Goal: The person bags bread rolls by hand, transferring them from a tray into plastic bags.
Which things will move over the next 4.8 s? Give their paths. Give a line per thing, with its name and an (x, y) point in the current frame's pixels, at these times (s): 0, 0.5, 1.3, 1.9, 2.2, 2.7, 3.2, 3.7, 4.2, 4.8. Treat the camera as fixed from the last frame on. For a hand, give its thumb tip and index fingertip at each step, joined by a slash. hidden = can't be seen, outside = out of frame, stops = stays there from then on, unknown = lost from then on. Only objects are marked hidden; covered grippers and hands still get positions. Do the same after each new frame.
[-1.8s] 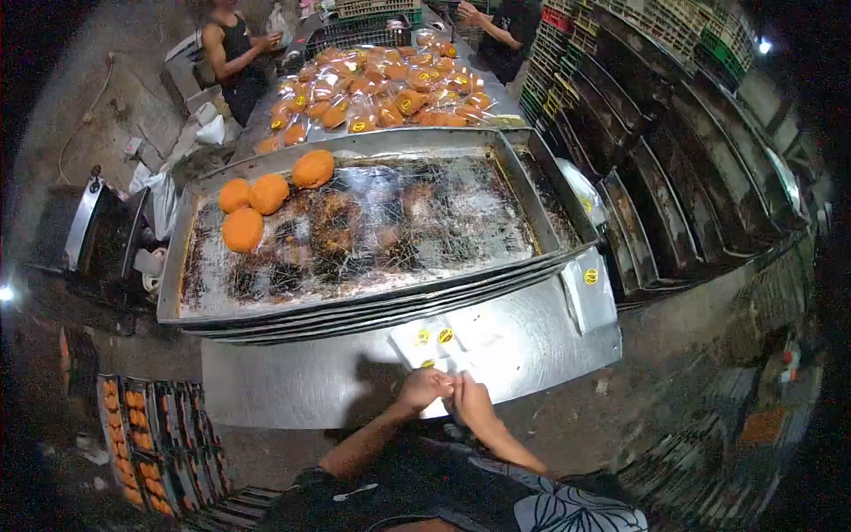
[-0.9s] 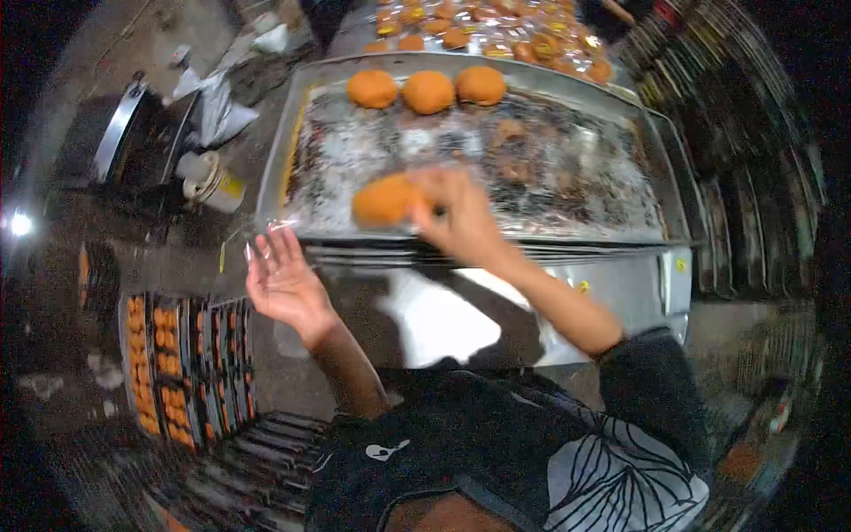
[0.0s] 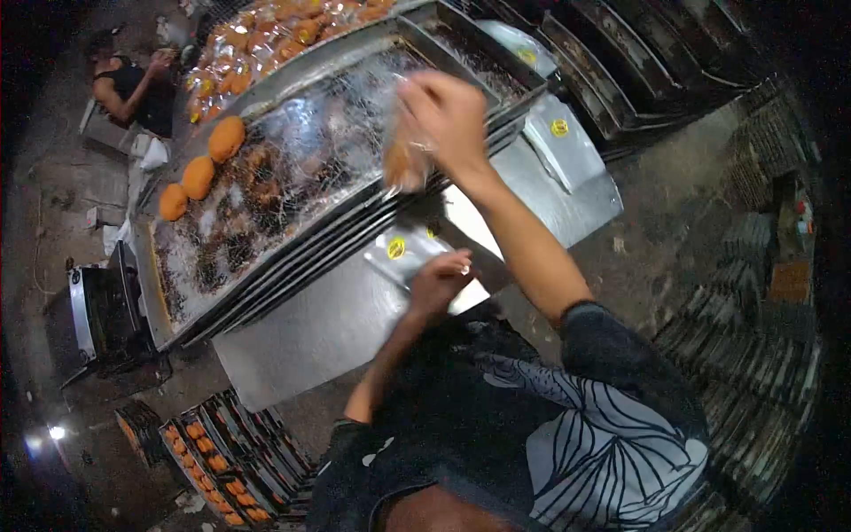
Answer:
round bread roll: (173, 202) (173, 202) (173, 202) (173, 202) (168, 206) (238, 239) (278, 253) hidden hidden hidden
round bread roll: (198, 177) (198, 177) (198, 177) (198, 177) (198, 177) (198, 177) (198, 177) (198, 177) (198, 177) (303, 158)
clear plastic bag with yellow label: hidden (460, 264) (307, 276) (157, 235) (149, 359) (163, 348) (277, 261) hidden hidden hidden
clear plastic bag with yellow label: hidden hidden hidden hidden hidden hidden hidden (405, 273) (397, 273) (184, 330)
left hand: (469, 271)/(463, 262) (457, 260)/(463, 259) (303, 268)/(311, 257) (184, 282)/(180, 262) (149, 365)/(148, 355) (159, 353)/(155, 335) (302, 279)/(315, 250) (423, 286)/(423, 281) (440, 287)/(436, 280) (182, 327)/(180, 310)
right hand: (390, 109)/(387, 108) (464, 275)/(472, 274) (298, 252)/(309, 252) (159, 232)/(162, 232) (153, 236)/(147, 216) (227, 266)/(207, 250) (326, 268)/(330, 239) (400, 300)/(395, 287) (438, 273)/(428, 261) (286, 204)/(273, 176)

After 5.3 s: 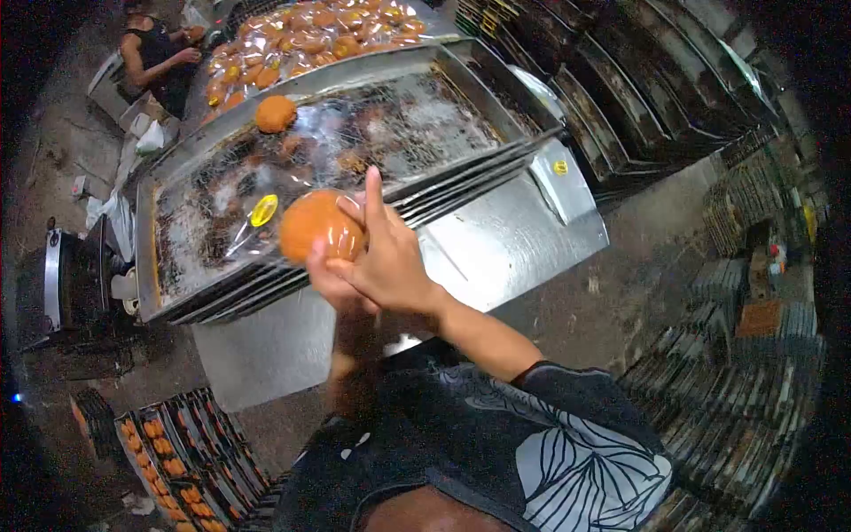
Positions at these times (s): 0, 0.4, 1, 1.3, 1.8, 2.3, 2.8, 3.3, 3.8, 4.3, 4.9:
round bread roll: (320, 230) (383, 47) hidden hidden hidden hidden hidden hidden hidden hidden hidden
round bread roll: (275, 114) (275, 114) (275, 114) (275, 114) (275, 114) (275, 114) (207, 228) (261, 212) hidden hidden hidden
clear plastic bag with yellow label: (295, 221) (387, 49) hidden hidden hidden hidden hidden hidden hidden hidden hidden
clear plastic bag with yellow label: hidden hidden (438, 262) (437, 260) (431, 270) (201, 231) (140, 285) (244, 208) hidden hidden hidden
left hand: (313, 246)/(343, 211) (445, 303)/(440, 281) (423, 288)/(426, 282) (438, 286)/(442, 286) (422, 275)/(423, 273) (204, 236)/(215, 217) (142, 290)/(144, 273) (262, 235)/(282, 211) (300, 300)/(323, 291) (316, 295)/(336, 280) (308, 283)/(333, 270)
right hand: (341, 263)/(387, 178) (365, 80)/(370, 49) (437, 301)/(437, 290) (455, 282)/(465, 286) (431, 279)/(438, 278) (237, 209)/(239, 195) (207, 242)/(170, 215) (284, 208)/(291, 171) (369, 274)/(359, 278) (404, 224)/(394, 230) (401, 232)/(386, 234)

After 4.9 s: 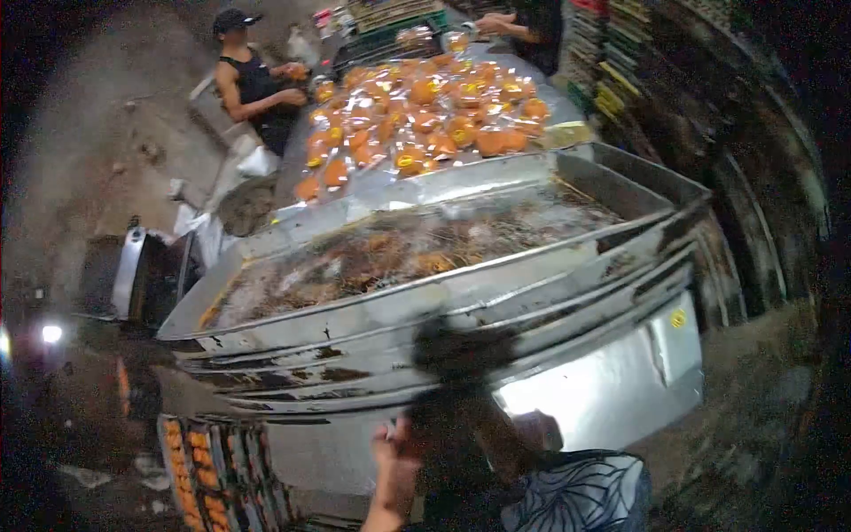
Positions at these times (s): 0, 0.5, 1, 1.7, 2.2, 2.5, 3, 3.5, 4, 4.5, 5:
stack of metal baking trays: (425, 273) (417, 286) (434, 266) (494, 218) (514, 161) (536, 138) (596, 143) (626, 121) (647, 109) (666, 112) (680, 150)
left hand: (376, 419)/(408, 410) (465, 347)/(463, 332) (475, 353)/(469, 336) (378, 183)/(377, 166) (462, 128)/(468, 116) (514, 121)/(522, 112) (588, 128)/(599, 123) (626, 120)/(637, 117) (640, 82)/(651, 81) (667, 88)/(675, 87) (667, 117)/(672, 122)
right hand: (493, 358)/(477, 359) (494, 377)/(477, 381) (498, 376)/(481, 381) (466, 303)/(454, 305) (494, 233)/(486, 233) (512, 222)/(509, 221) (562, 203)/(561, 205) (640, 161)/(640, 171) (666, 133)/(667, 145) (664, 121)/(663, 133) (625, 131)/(628, 140)

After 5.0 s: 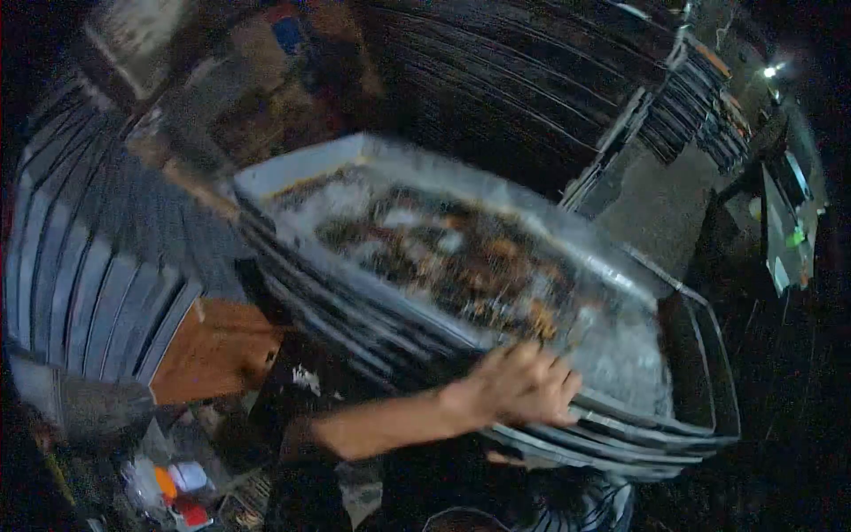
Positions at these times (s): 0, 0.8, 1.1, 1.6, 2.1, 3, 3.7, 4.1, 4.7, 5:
stack of metal baking trays: (479, 293) (592, 277) (620, 364) (626, 389) (692, 407) hidden hidden hidden hidden hidden
left hand: (584, 428)/(561, 400) (502, 398)/(489, 366) (462, 387)/(456, 339) outside outside (692, 400)/(683, 413) (786, 282)/(785, 291) (782, 256)/(783, 263) unknown
right hand: (608, 437)/(585, 432) outside (675, 460)/(659, 449) (628, 437)/(606, 421) unknown

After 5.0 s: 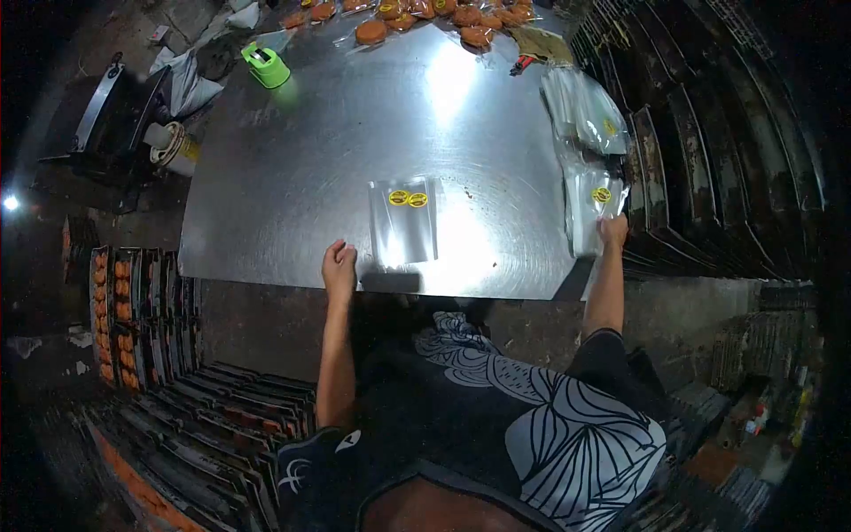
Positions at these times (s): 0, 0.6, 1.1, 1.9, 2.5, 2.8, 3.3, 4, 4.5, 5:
thin stack of clear plastic bags: (404, 221) (407, 209) (390, 207) hidden hidden hidden hidden hidden hidden hidden
thick stack of clear plastic bags: (594, 210) (591, 203) (429, 200) (419, 221) (223, 368) (241, 489) (295, 506) (202, 454) (195, 401) (194, 342)
metal baking tray of bread rolls: (137, 485) (137, 485) (137, 485) (137, 485) (137, 485) (137, 485) outside (171, 523) (146, 439) (210, 271)
round bread roll: hidden hidden hidden hidden hidden (138, 513) (137, 498) (128, 485) (129, 408) (245, 241)
left hand: (351, 248)/(344, 242) (402, 229)/(375, 211) (371, 208)/(380, 213) (399, 221)/(394, 210) (235, 385)/(225, 361) (260, 499)/(256, 486) (314, 507)/(310, 500) (214, 461)/(209, 450) (168, 433)/(165, 424) (210, 300)/(214, 294)
right hand: (604, 217)/(617, 216) (605, 208)/(613, 208) (452, 203)/(459, 203) (433, 206)/(462, 205) (221, 369)/(218, 356) (150, 505)/(135, 485) (145, 486)/(132, 480) (166, 489)/(151, 475) (173, 464)/(161, 439) (197, 332)/(209, 329)

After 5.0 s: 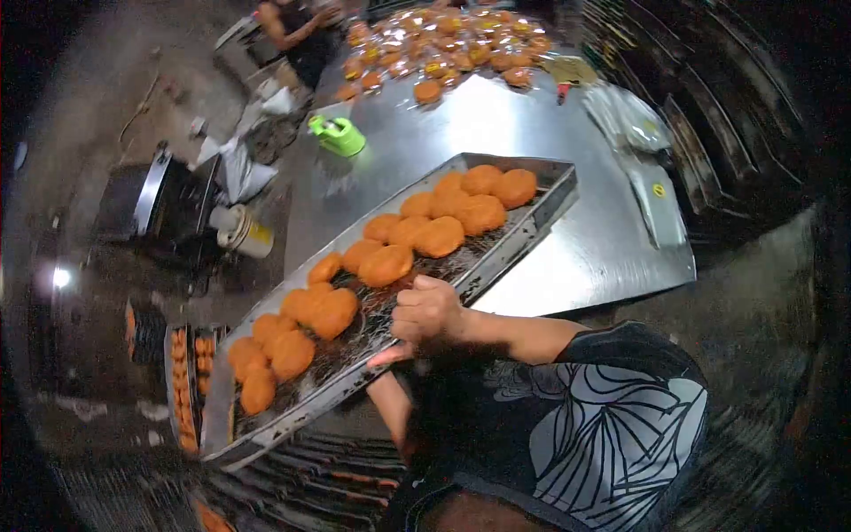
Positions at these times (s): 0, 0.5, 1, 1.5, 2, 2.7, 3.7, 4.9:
thick stack of clear plastic bags: (340, 398) (340, 330) (419, 287) (542, 255) (535, 252) hidden hidden hidden
metal baking tray of bread rolls: (379, 293) (454, 204) (477, 177) (489, 183) stops
round bread roll: (437, 237) (476, 181) (506, 158) (507, 159) (507, 159) (507, 159) (481, 241) hidden
clear plastic bag with yellow label: hidden hidden hidden hidden (550, 259) (450, 230) (494, 224) hidden
left hand: (353, 351)/(357, 343) (330, 339)/(340, 329) (403, 297)/(408, 292) (538, 294)/(538, 274) (552, 279)/(551, 278) (456, 233)/(460, 230) (510, 240)/(518, 240) (506, 206)/(507, 200)
right hand: (393, 345)/(416, 334) (449, 252)/(482, 246) (496, 231)/(502, 220) (554, 254)/(567, 241) (555, 290)/(560, 292) (475, 246)/(472, 227) (525, 234)/(524, 215) (542, 201)/(519, 199)

